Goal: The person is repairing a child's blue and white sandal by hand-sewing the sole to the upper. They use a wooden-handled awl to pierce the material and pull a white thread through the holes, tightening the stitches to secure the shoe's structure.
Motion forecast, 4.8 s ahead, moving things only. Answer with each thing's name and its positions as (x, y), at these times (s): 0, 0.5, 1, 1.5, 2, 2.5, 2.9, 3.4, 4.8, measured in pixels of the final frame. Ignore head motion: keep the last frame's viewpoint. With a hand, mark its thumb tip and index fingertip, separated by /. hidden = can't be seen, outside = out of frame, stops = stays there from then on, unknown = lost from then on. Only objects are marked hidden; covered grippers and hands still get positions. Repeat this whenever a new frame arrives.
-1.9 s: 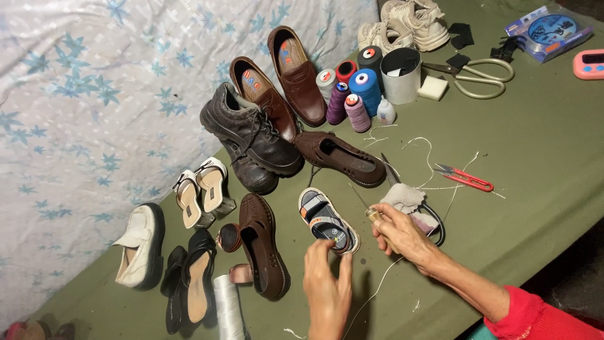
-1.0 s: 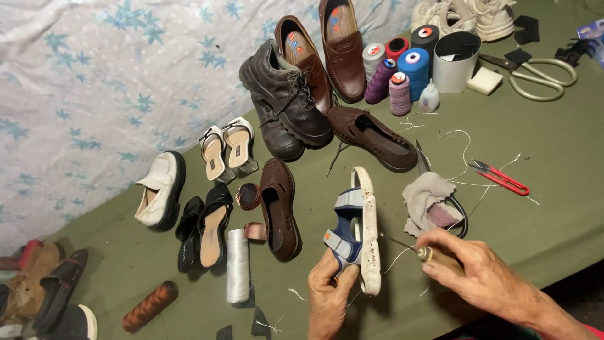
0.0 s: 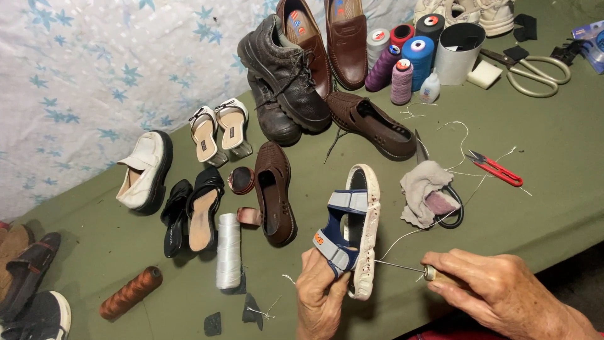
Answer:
child's blue and white sandal: (353, 232) (355, 230) (352, 232) (343, 228) (338, 227) (353, 231) (357, 247) (356, 261) (360, 254)
wooden-handled awl: (431, 273) (427, 268) (416, 266) (389, 258) (391, 256) (401, 216) (415, 229) (427, 240) (434, 230)
left hand: (346, 271)/(353, 257) (354, 268)/(359, 256) (358, 271)/(337, 278) (349, 258)/(340, 266) (351, 259)/(341, 268) (354, 269)/(355, 262) (355, 284)/(354, 277) (345, 293)/(299, 283) (349, 305)/(324, 278)
right hand: (434, 286)/(423, 262) (432, 279)/(423, 260) (417, 272)/(415, 255) (390, 265)/(395, 258) (391, 264)/(391, 251) (385, 231)/(388, 212) (395, 241)/(392, 237) (402, 254)/(398, 253) (432, 233)/(418, 238)

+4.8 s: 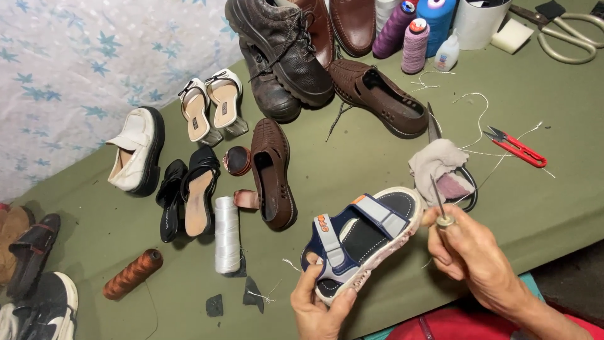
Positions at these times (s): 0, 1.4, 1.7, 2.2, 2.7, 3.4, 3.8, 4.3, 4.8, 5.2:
child's blue and white sandal: (362, 242) (353, 230) (357, 212) (367, 190) (370, 202) (346, 201) (355, 205) (364, 212) stops
wooden-handled awl: (445, 221) (416, 281) (416, 264) (428, 253) (425, 257) (407, 249) (408, 251) (409, 265) (424, 274) (420, 270)
left hand: (350, 294)/(324, 266) (346, 278)/(320, 255) (346, 261)/(323, 235) (360, 241)/(344, 234) (361, 255)/(310, 207) (338, 243)/(327, 234) (353, 243)/(338, 238) (360, 250)/(348, 248) (360, 250)/(340, 230) (364, 249)/(344, 228)
right hand: (443, 225)/(426, 228) (421, 288)/(413, 273) (424, 274)/(413, 257) (433, 263)/(425, 241) (429, 270)/(418, 246) (410, 256)/(403, 236) (414, 261)/(404, 241) (418, 275)/(408, 254) (431, 281)/(422, 263) (428, 280)/(417, 258)

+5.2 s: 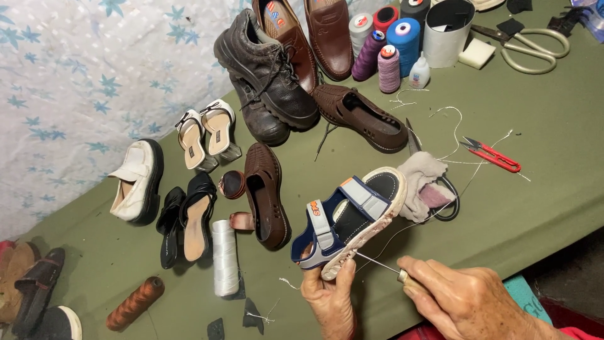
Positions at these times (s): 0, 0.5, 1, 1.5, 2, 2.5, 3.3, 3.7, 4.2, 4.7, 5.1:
child's blue and white sandal: (350, 222) (346, 224) (341, 226) (339, 227) (336, 229) (346, 239) (368, 245) (371, 247) (364, 242) (367, 244) (367, 237)
wooden-handled awl: (403, 277) (397, 278) (392, 280) (383, 280) (380, 279) (395, 272) (408, 278) (411, 274) (402, 282) (405, 288) (407, 273)
left hand: (353, 261)/(333, 242) (349, 263)/(325, 246) (346, 264)/(327, 252) (345, 266)/(323, 256) (342, 267)/(323, 258) (343, 278)/(342, 276) (338, 285)/(333, 276) (360, 276)/(373, 283) (360, 272)/(369, 276) (357, 280)/(368, 281) (357, 282)/(351, 279)
right hand: (411, 285)/(400, 265) (405, 286)/(394, 265) (397, 291)/(388, 272) (394, 292)/(381, 268) (390, 290)/(379, 267) (398, 285)/(396, 263) (411, 283)/(402, 284) (412, 283)/(403, 274) (405, 281)/(396, 289) (407, 279)/(402, 306) (407, 285)/(399, 270)

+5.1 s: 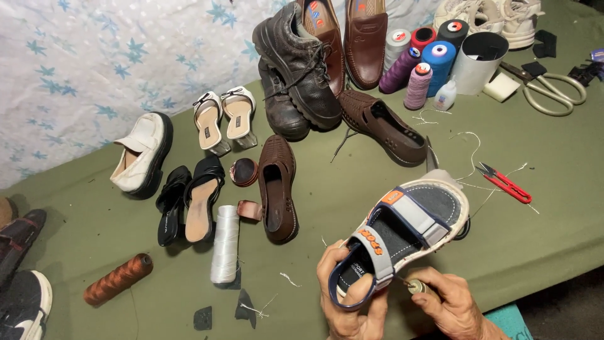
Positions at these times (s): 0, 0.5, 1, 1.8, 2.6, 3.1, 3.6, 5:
child's blue and white sandal: (398, 241) (391, 232) (396, 246) (400, 256) (403, 261) (404, 266) (392, 248) (366, 210)
wooden-handled awl: (416, 287) (416, 280) (416, 298) (429, 308) (441, 296) (440, 319) (440, 293) (407, 252)
left hand: (382, 284)/(377, 280) (374, 273)/(369, 261) (369, 287)/(386, 279) (381, 281)/(387, 289) (378, 284)/(394, 293) (392, 298)/(392, 298) (379, 278)/(372, 268) (355, 233)/(352, 235)
right hand: (415, 298)/(407, 283) (415, 290)/(416, 274) (421, 297)/(413, 318) (437, 305)/(411, 303) (438, 306)/(429, 281) (440, 315)/(418, 321) (441, 306)/(439, 287) (406, 259)/(424, 264)

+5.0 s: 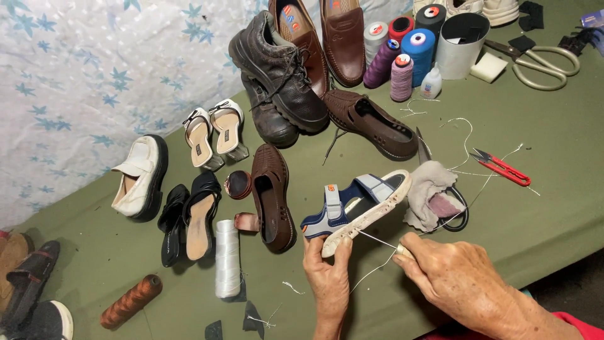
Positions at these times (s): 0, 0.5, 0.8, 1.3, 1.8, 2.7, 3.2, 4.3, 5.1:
child's blue and white sandal: (355, 212) (353, 216) (352, 218) (356, 221) (358, 221) (354, 222) (354, 229) (383, 251) (373, 251)
wooden-handled awl: (401, 250) (399, 252) (406, 256) (405, 256) (401, 259) (390, 261) (387, 271) (409, 280) (409, 275)
left hand: (346, 237)/(344, 238) (348, 244)/(345, 233) (345, 246)/(342, 258) (348, 250)/(346, 251) (357, 251)/(345, 257) (349, 257)/(334, 242) (350, 258)/(342, 256) (368, 291)/(379, 284) (364, 297)/(375, 280)
right hand: (400, 257)/(419, 260) (399, 260)/(420, 261) (405, 268)/(424, 263) (405, 270)/(423, 265) (401, 270)/(420, 272) (389, 271)/(393, 278) (386, 272)/(387, 295) (414, 290)/(405, 300) (408, 290)/(405, 292)

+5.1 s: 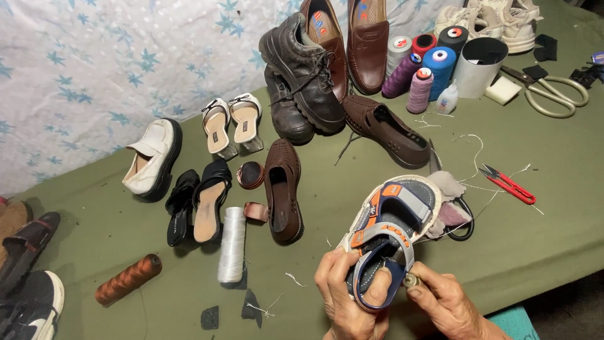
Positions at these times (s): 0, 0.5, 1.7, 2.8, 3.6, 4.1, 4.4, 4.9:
child's blue and white sandal: (392, 238) (372, 229) (341, 211) (343, 209) (341, 217) stops
wooden-handled awl: (411, 280) (395, 278) (366, 252) stops
red thread snips: (510, 185) (510, 185) (510, 185) (510, 185) (499, 183) (486, 158) (503, 156) (503, 156)
long white thread: (447, 233) (447, 233) (447, 233) (447, 233) (447, 233) (484, 250) (524, 241) (481, 246)
left hand: (375, 285)/(387, 270) (359, 265)/(362, 260) (331, 234)/(325, 224) (332, 232)/(328, 232) (333, 265)/(327, 255) (422, 274)/(426, 268) (432, 263)/(427, 268) (394, 260)/(394, 263)
right hand: (411, 290)/(407, 293) (400, 291)/(387, 273) (419, 241)/(419, 250) (525, 216)/(524, 209) (504, 197)/(524, 193) (504, 166)/(513, 167) (457, 239)/(446, 226) (425, 264)/(430, 265)

